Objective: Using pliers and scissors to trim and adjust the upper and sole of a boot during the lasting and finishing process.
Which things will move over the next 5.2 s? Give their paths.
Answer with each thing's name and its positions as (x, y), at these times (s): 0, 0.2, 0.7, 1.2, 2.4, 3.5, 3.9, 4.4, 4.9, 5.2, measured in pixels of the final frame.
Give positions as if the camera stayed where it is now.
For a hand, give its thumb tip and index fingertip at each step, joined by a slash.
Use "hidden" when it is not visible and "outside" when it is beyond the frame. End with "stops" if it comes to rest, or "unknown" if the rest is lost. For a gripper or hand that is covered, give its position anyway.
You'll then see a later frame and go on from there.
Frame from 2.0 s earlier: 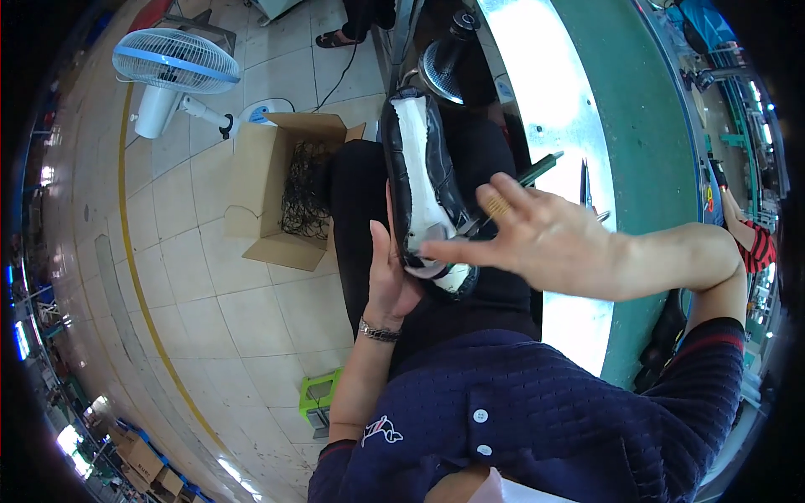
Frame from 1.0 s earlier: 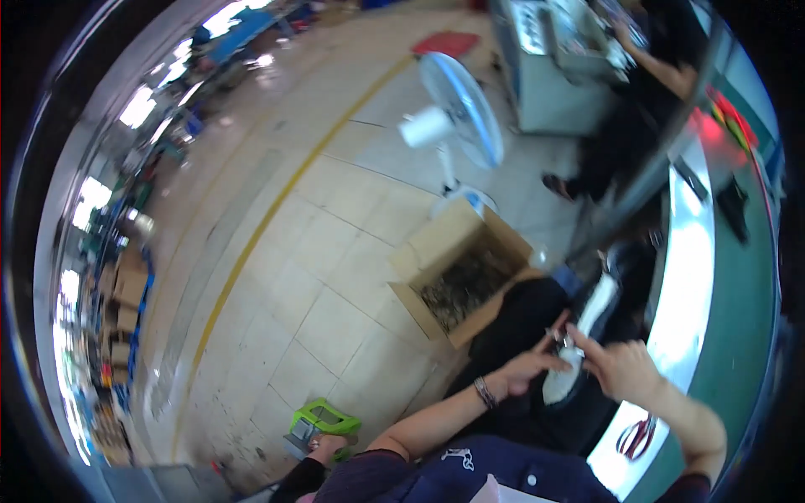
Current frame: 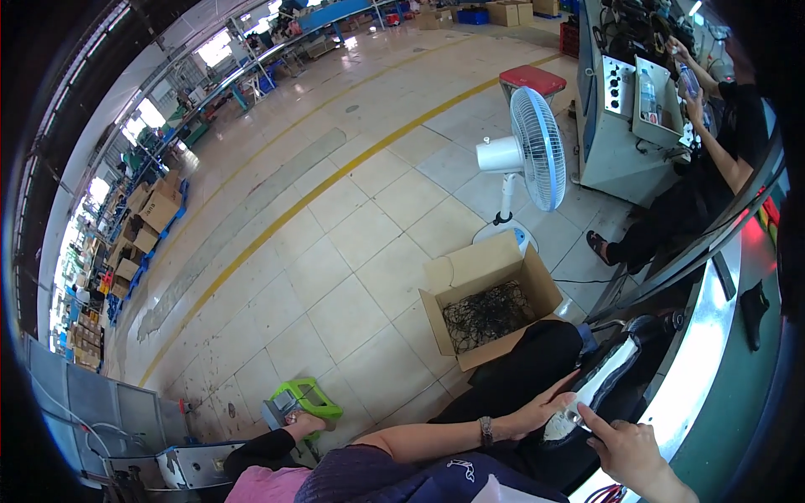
black boot with white insole: (597, 386) (600, 385) (600, 387) (601, 385) (555, 372) (574, 364) stops
green-handled lasting pliers: (581, 421) (567, 410) (563, 429) (590, 408) (616, 425) (601, 408) stops
left hand: (571, 397)/(576, 373) (569, 425)/(574, 378) (563, 445)/(579, 387) (563, 447)/(576, 383) (541, 375)/(558, 387) (171, 164)/(142, 176) (190, 165)/(180, 165) (555, 401)/(554, 398) (565, 404)/(561, 400) (565, 404)/(555, 401)
right hand: (588, 447)/(581, 406) (586, 431)/(574, 392) (578, 450)/(566, 410) (593, 427)/(592, 384) (609, 427)/(629, 413) (593, 410)/(604, 398) (591, 411)/(603, 399) (593, 411)/(604, 400) (590, 416)/(600, 407) (590, 415)/(599, 405)

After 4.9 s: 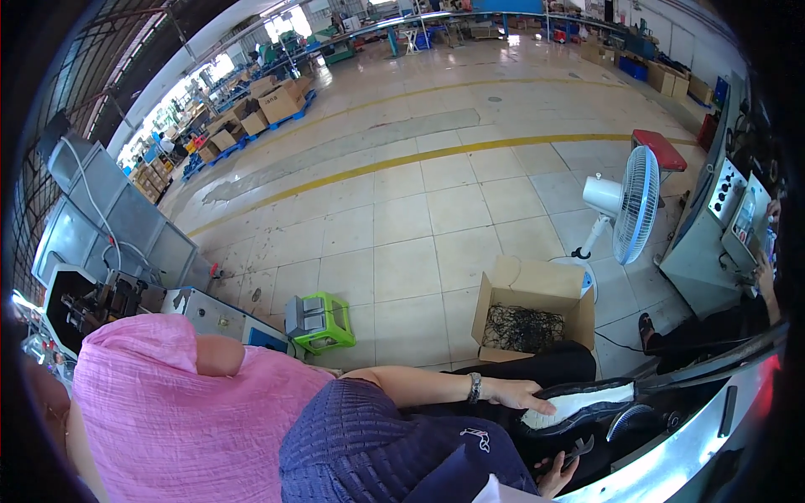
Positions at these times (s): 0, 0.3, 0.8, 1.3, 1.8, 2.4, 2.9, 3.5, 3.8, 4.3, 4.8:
black boot with white insole: (576, 406) (575, 407) (576, 408) (579, 407) (573, 409) (534, 372) (548, 345) (575, 384) (567, 379) (527, 424) (507, 442)
green-handled lasting pliers: (571, 458) (570, 457) (572, 457) (572, 456) (566, 458) (527, 488) (534, 492) (543, 499) (545, 493) (535, 493) (520, 492)
left hand: (554, 413)/(549, 416) (554, 412)/(544, 413) (554, 413)/(545, 413) (555, 412)/(551, 413) (550, 414)/(543, 415) (570, 380)/(569, 381) (540, 387)/(545, 382) (552, 441)/(559, 447) (544, 443)/(560, 446) (547, 427)/(573, 407) (572, 458)/(576, 446)
right hand: (562, 449)/(572, 451) (561, 449)/(572, 450) (561, 451)/(575, 449) (562, 450)/(573, 447) (558, 449)/(569, 448) (540, 487)/(536, 480) (542, 488)/(533, 481) (544, 488)/(544, 491) (545, 483)/(547, 487) (538, 496)/(537, 480) (539, 484)/(499, 491)

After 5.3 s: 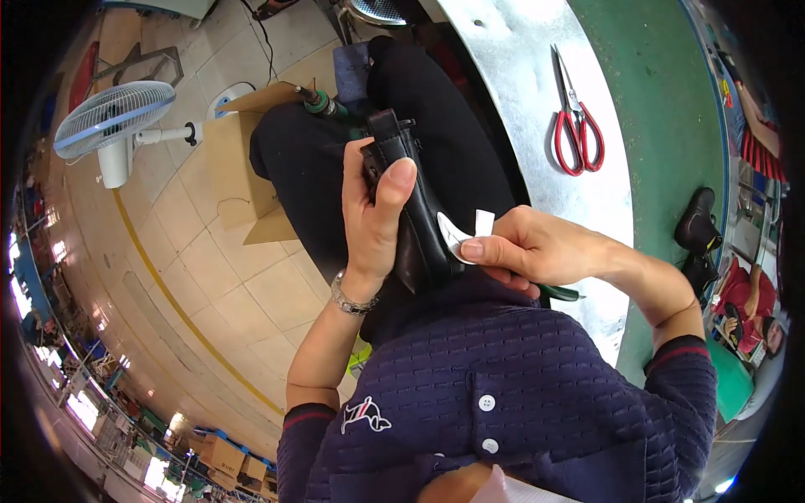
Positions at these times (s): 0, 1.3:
black boot with white insole: (413, 207) (391, 224)
left hand: (408, 162)/(392, 148) (373, 178)/(373, 172)
right hand: (459, 245)/(519, 286) (433, 261)/(514, 277)

